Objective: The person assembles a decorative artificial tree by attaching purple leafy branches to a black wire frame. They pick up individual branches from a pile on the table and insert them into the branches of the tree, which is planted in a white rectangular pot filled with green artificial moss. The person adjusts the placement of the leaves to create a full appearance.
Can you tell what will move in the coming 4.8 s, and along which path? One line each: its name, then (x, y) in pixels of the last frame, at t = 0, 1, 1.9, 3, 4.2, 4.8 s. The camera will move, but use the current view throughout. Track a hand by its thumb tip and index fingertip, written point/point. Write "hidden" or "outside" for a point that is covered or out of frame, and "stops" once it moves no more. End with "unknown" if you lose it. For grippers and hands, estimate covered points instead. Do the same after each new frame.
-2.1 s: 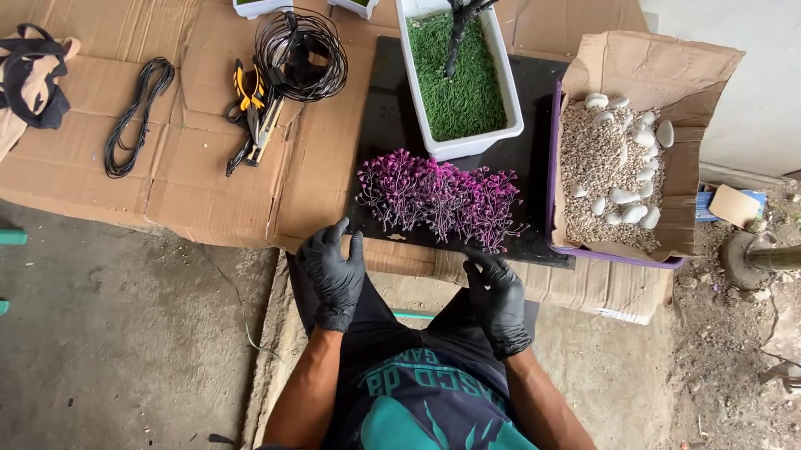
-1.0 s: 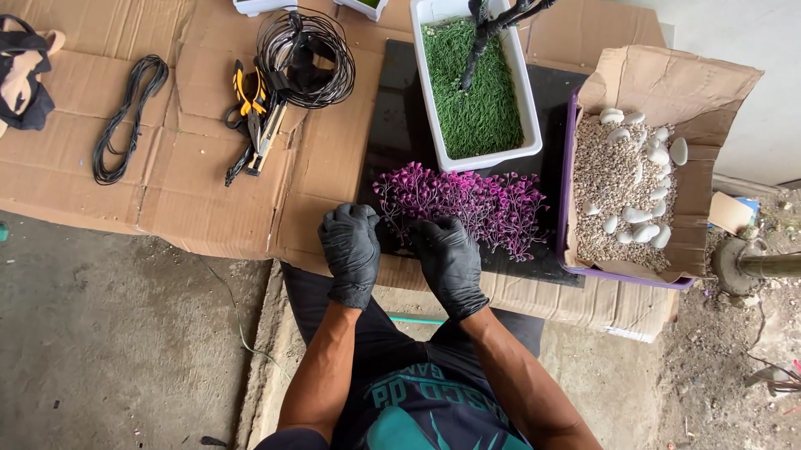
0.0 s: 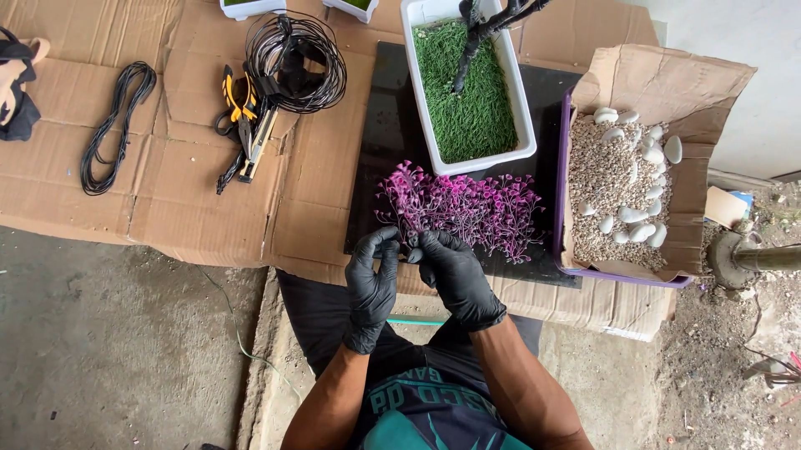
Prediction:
purple leafy sprig: hidden hidden hidden (427, 238) (631, 94) (733, 29)
left hand: (394, 240)/(394, 227) (416, 229)/(408, 226) (393, 238)/(395, 215) (442, 274)/(444, 262) (642, 167)/(631, 157) (718, 105)/(703, 116)
right hand: (424, 236)/(416, 250) (451, 226)/(449, 233) (482, 260)/(489, 261) (449, 284)/(453, 278) (602, 178)/(622, 169) (654, 106)/(673, 103)

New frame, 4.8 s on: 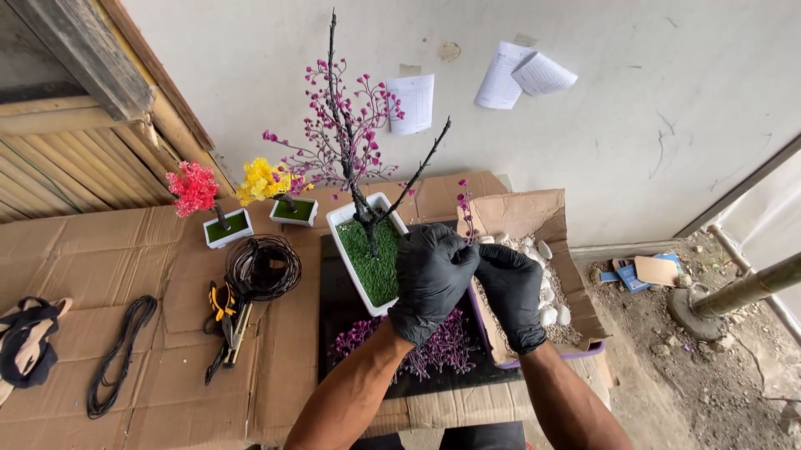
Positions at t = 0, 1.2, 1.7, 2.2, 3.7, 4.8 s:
purple leafy sprig: (467, 210) (475, 74) (471, 68) stops
left hand: (472, 246)/(466, 254) (448, 128)/(448, 124) (447, 127)/(449, 119) (446, 128)/(449, 121) stops
right hand: (461, 248)/(471, 243) (450, 102)/(452, 115) (452, 105)/(453, 112) (451, 109)/(451, 112) (446, 112)/(450, 121) (440, 110)/(444, 120)

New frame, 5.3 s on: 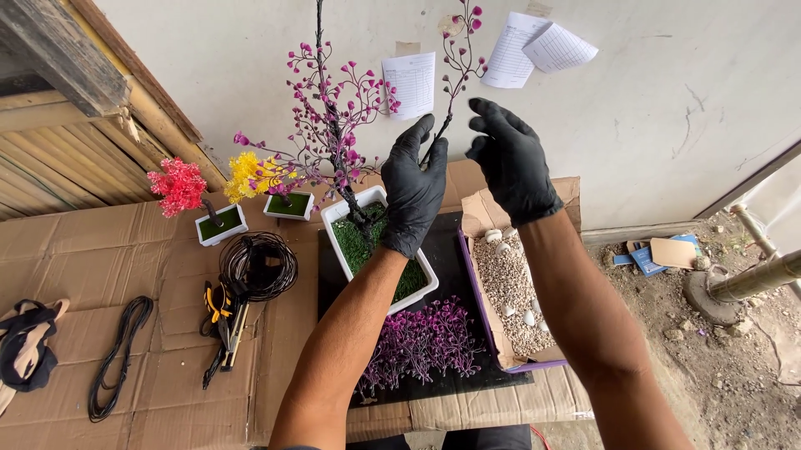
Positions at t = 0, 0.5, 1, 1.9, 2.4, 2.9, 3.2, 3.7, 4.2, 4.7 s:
purple leafy sprig: hidden hidden hidden hidden (339, 373) (327, 361) (341, 352) (372, 329) (381, 331) (362, 326)
left hand: (441, 139)/(432, 117) (446, 307)/(447, 299) (347, 399)/(345, 391) (366, 386)/(363, 391) (342, 386)/(343, 385) (359, 378)/(346, 383) (371, 374)/(358, 377) (378, 372)/(377, 362) (399, 364)/(396, 356) (393, 356)/(385, 351)
right hand: (480, 104)/(473, 103) (468, 291)/(457, 295) (441, 414)/(444, 406) (370, 402)/(372, 380) (390, 375)/(384, 361) (366, 388)/(366, 382) (363, 391)/(368, 391) (392, 367)/(395, 377) (404, 369)/(407, 375) (409, 365)/(412, 375)

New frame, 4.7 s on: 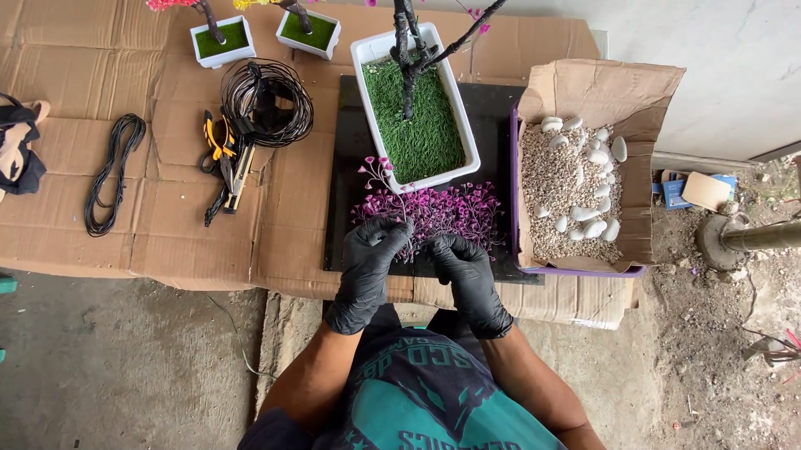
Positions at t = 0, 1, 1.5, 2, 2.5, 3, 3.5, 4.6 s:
purple leafy sprig: (387, 189) (498, 211) (530, 174) (551, 166) (533, 151) (558, 134) outside outside
left hand: (416, 227)/(407, 221) (484, 244)/(488, 239) (500, 232)/(504, 218) (519, 219)/(520, 204) (515, 208)/(513, 199) (533, 196)/(535, 182) outside outside
right hand: (431, 240)/(431, 251) (470, 260)/(465, 264) (492, 226)/(491, 226) (505, 220)/(502, 219) (504, 217)/(497, 217) (512, 197)/(507, 198) outside outside

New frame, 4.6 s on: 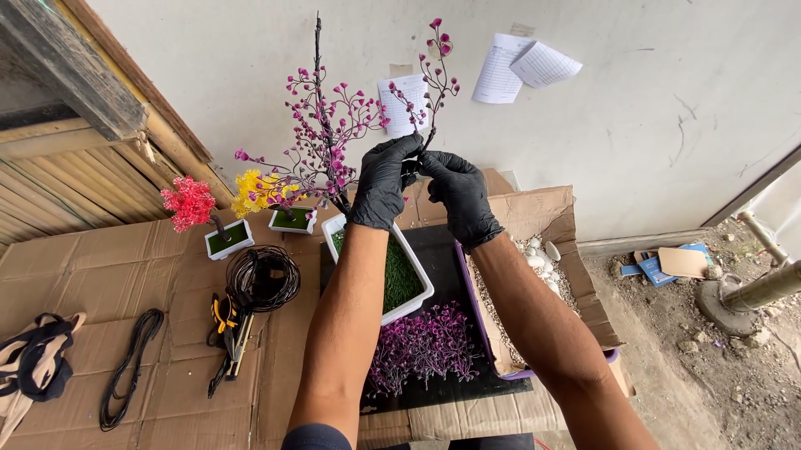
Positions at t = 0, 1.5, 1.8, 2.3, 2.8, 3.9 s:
left hand: (420, 138)/(417, 142) (426, 141)/(421, 145) (426, 142)/(422, 146) (427, 143)/(419, 145) (428, 146)/(423, 148) (427, 206)/(423, 179)
right hand: (416, 155)/(420, 157) (416, 152)/(417, 162) (415, 161)/(416, 165) (416, 150)/(419, 158) (417, 152)/(419, 163) (454, 239)/(449, 239)

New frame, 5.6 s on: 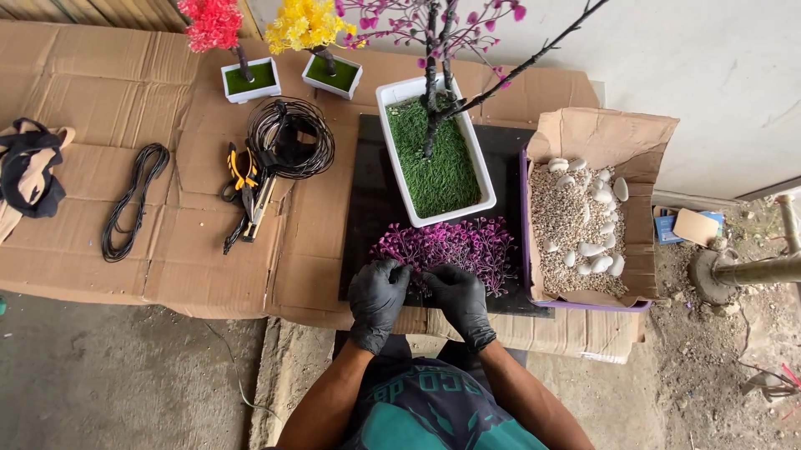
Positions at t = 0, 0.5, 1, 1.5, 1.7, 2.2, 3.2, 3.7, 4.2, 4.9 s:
purple leafy sprig: hidden hidden hidden hidden hidden (397, 251) (400, 233) (390, 236) (424, 218) (398, 244)
left hand: (409, 268)/(402, 266) (404, 265)/(398, 267) (405, 262)/(405, 250) (413, 264)/(409, 248) (394, 259)/(391, 253) (430, 262)/(419, 248) (406, 259)/(401, 253) (410, 264)/(406, 253) (413, 272)/(409, 266) (409, 267)/(408, 269)
right hand: (425, 273)/(430, 269) (430, 272)/(436, 271) (425, 276)/(430, 274) (411, 292)/(419, 280) (432, 283)/(441, 271) (425, 277)/(434, 266) (422, 264)/(424, 276) (429, 263)/(431, 276) (432, 256)/(429, 271) (449, 250)/(444, 263)

